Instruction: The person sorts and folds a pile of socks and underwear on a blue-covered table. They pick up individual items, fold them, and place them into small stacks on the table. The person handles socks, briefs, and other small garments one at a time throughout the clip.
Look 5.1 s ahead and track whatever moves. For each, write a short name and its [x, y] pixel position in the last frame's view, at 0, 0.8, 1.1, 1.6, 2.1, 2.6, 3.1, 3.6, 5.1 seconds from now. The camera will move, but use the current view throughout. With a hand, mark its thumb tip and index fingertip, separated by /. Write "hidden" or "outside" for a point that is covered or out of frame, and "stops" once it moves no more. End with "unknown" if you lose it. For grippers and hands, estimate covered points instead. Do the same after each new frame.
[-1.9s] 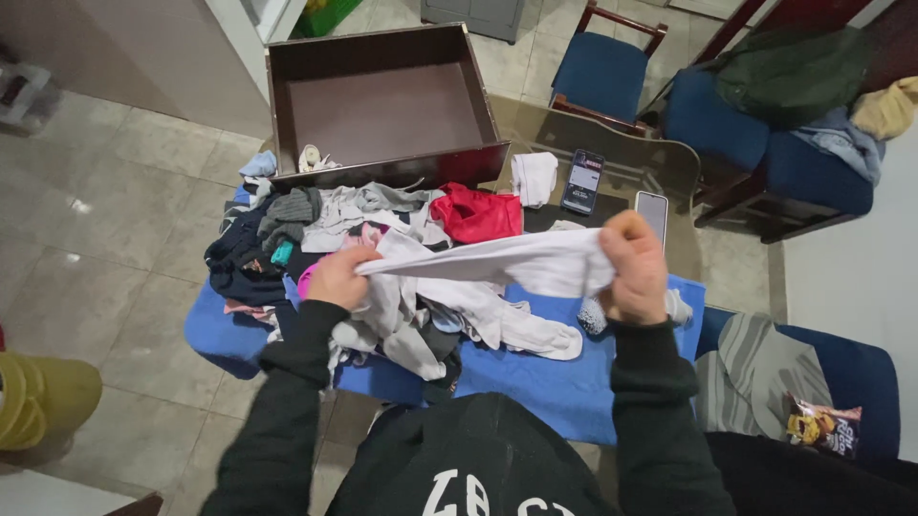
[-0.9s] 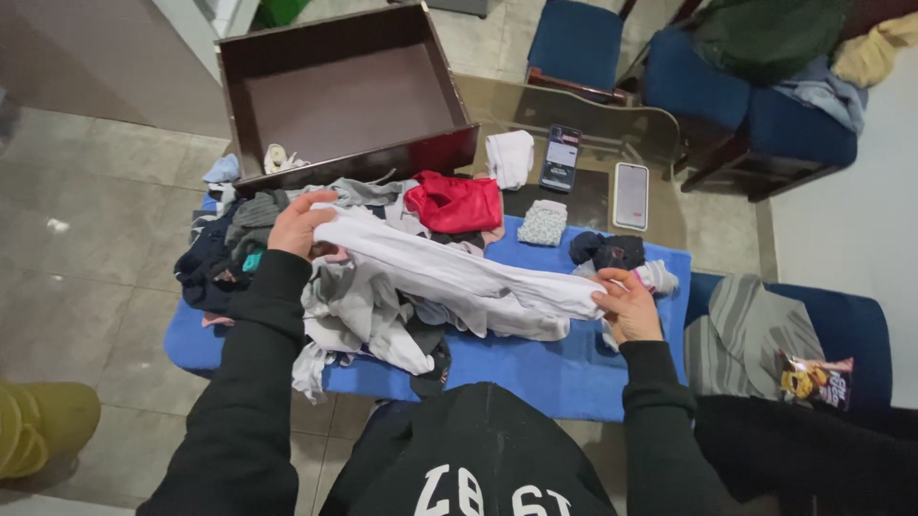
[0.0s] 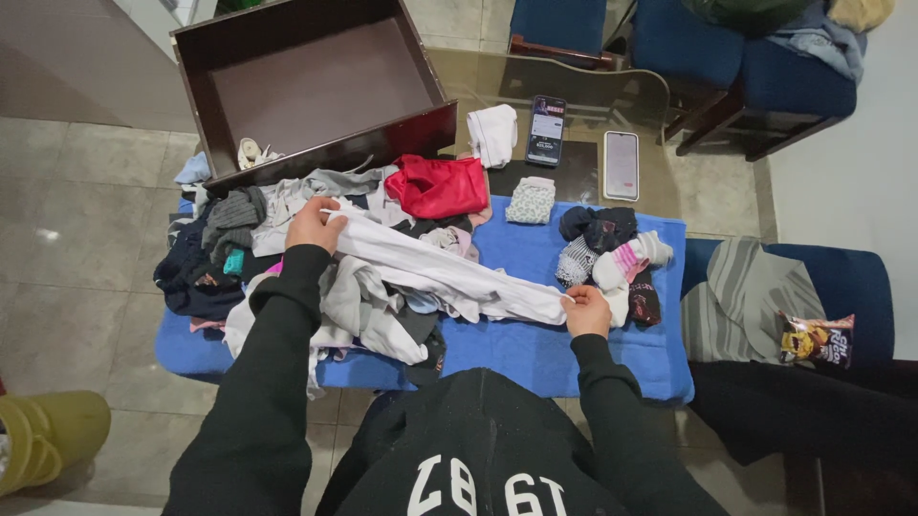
long off-white sock: [370, 312] [371, 315] [382, 307] [398, 271] [432, 254] [445, 253] [429, 253] [438, 225] [416, 220]
left hand: [343, 221]/[337, 210] [353, 283]/[344, 277] [398, 263]/[400, 270] [361, 232]/[360, 235] [290, 229]/[302, 214] [293, 213]/[298, 200] [310, 199]/[296, 185] [320, 200]/[316, 186] [310, 206]/[294, 192]
right hand: [563, 300]/[568, 294] [502, 291]/[504, 285] [410, 332]/[415, 281] [456, 316]/[461, 300] [553, 275]/[560, 246] [595, 265]/[596, 256] [581, 273]/[586, 263] [547, 282]/[549, 263] [518, 280]/[525, 254]

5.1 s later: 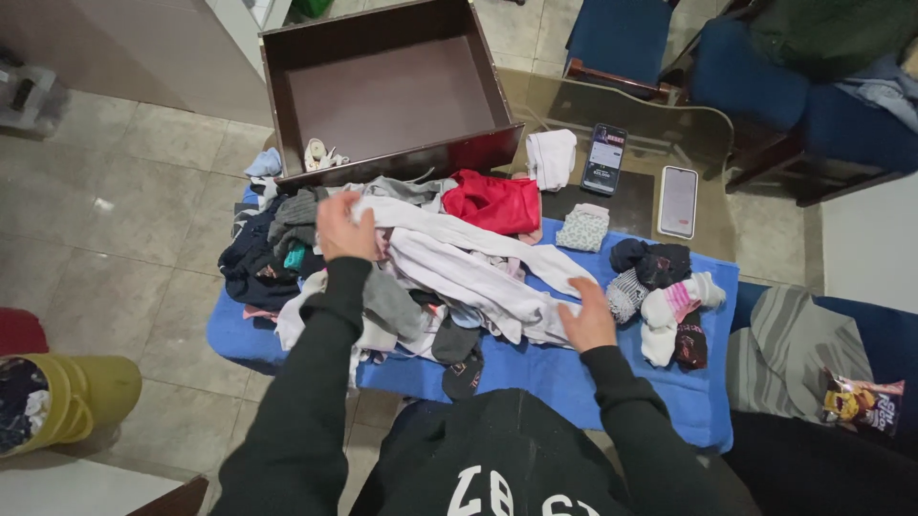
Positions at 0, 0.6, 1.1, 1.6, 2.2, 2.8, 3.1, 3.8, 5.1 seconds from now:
long white ribbed sock: [470, 278] [469, 280] [454, 266] [456, 283] [464, 276] [479, 280] [480, 287] [490, 298] [680, 283]
long white ribbed sock: hidden [515, 321] [515, 321] [515, 321] [515, 321] [515, 321] hidden hidden [466, 279]
left hand: [368, 210]/[356, 196] [404, 264]/[399, 257] [419, 269]/[421, 250] [422, 280]/[429, 265] [407, 267]/[403, 262] [414, 264]/[409, 255] [501, 305]/[508, 290] [513, 333]/[530, 322] [391, 233]/[390, 236]
right hand: [560, 305]/[570, 279] [522, 309]/[526, 299] [458, 288]/[463, 246] [473, 265]/[475, 266] [518, 259]/[515, 254] [533, 259]/[526, 258] [529, 292]/[531, 290] [516, 331]/[536, 311] [728, 278]/[743, 241]

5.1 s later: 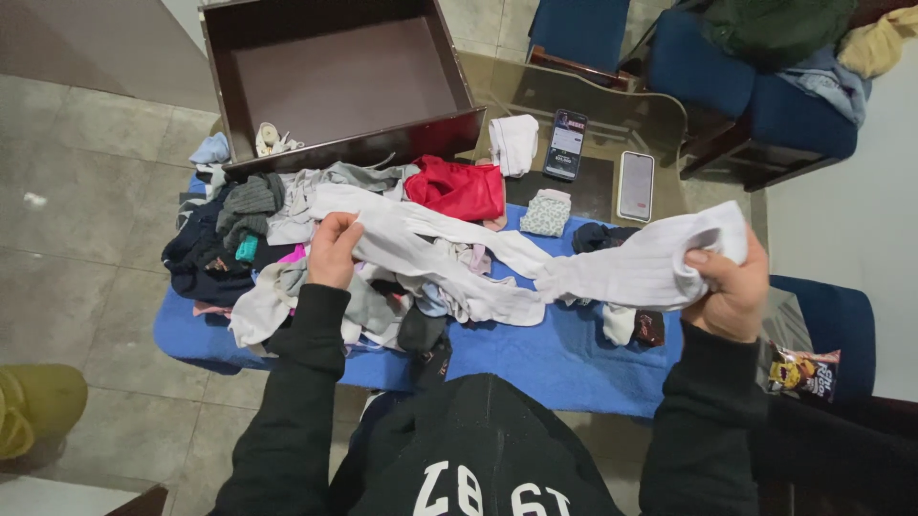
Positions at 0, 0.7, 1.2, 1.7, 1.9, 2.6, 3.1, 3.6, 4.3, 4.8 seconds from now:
long white ribbed sock: [645, 267] [591, 268] [526, 275] [528, 284] [537, 287] [523, 293] [520, 303] [517, 302] [554, 321] [523, 302]
long white ribbed sock: [438, 269] [439, 278] [407, 269] stops
left hand: [358, 225]/[357, 228] [358, 243]/[351, 232] [516, 266]/[511, 254] [529, 269]/[524, 254] [534, 290]/[527, 278] [498, 284]/[502, 280] [498, 278]/[500, 272] [526, 348]/[525, 343] [514, 363]/[505, 341] [471, 333]/[464, 311]
right hand: [689, 260]/[703, 225] [617, 265]/[625, 228] [552, 268]/[545, 261] [530, 279]/[537, 269] [519, 294]/[541, 284] [552, 299]/[544, 266] [533, 322]/[535, 264] [559, 309]/[548, 280] [573, 287]/[549, 272] [577, 276]/[585, 238]

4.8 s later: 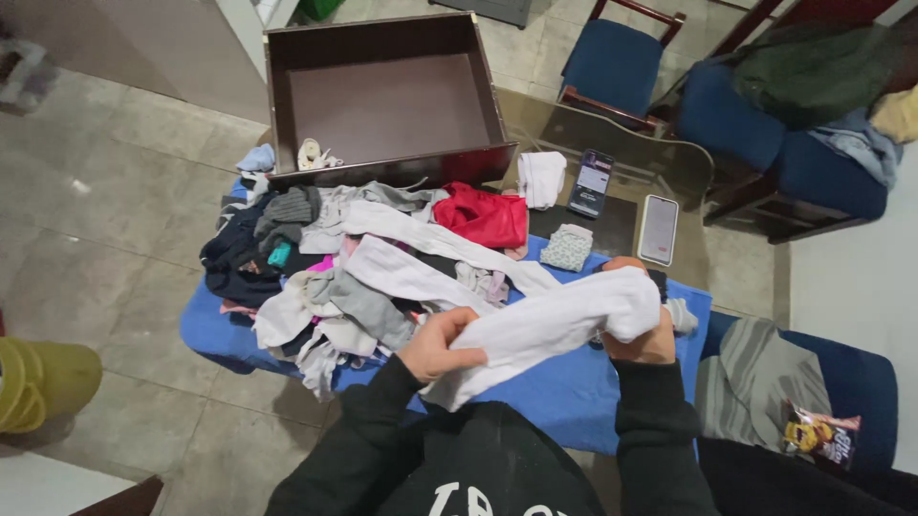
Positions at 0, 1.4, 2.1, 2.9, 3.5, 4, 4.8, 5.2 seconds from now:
long white ribbed sock: [542, 330] [553, 334] [575, 328] [554, 347] [580, 337] [595, 337] [599, 339] [592, 331]
left hand: [488, 355]/[483, 332] [433, 305]/[447, 307] [593, 358]/[559, 343] [563, 356]/[542, 329] [576, 304]/[557, 308] [598, 326]/[577, 317] [597, 310]/[573, 306] [587, 309]/[571, 301]
right hand: [598, 310]/[610, 273] [703, 434]/[674, 408] [587, 322]/[593, 309] [585, 353]/[580, 315] [593, 346]/[600, 308] [619, 339]/[614, 330] [620, 317]/[607, 309] [618, 319]/[633, 320]

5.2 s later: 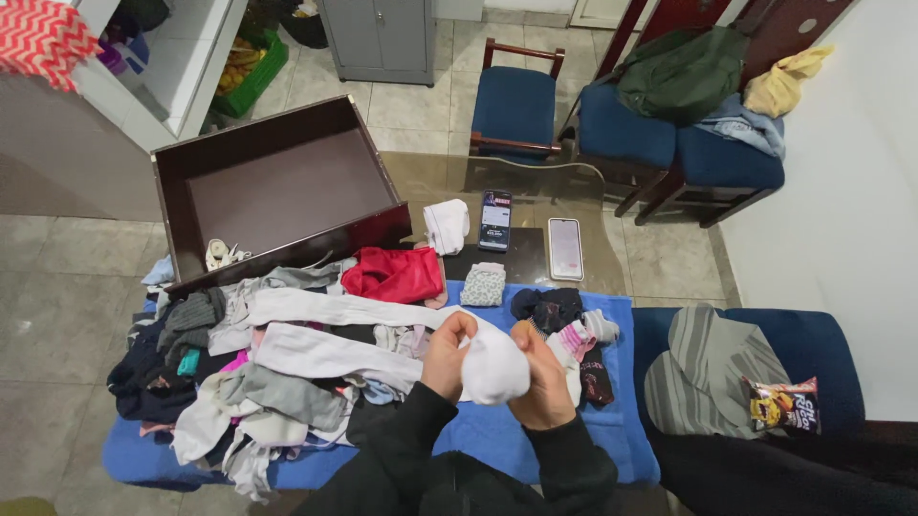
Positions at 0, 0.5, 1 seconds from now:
long white ribbed sock: [492, 365] [489, 374] [470, 404]
left hand: [489, 345]/[471, 340] [470, 324]/[449, 326] [478, 334]/[458, 334]
right hand: [506, 350]/[522, 348] [511, 348]/[500, 320] [499, 377]/[497, 351]

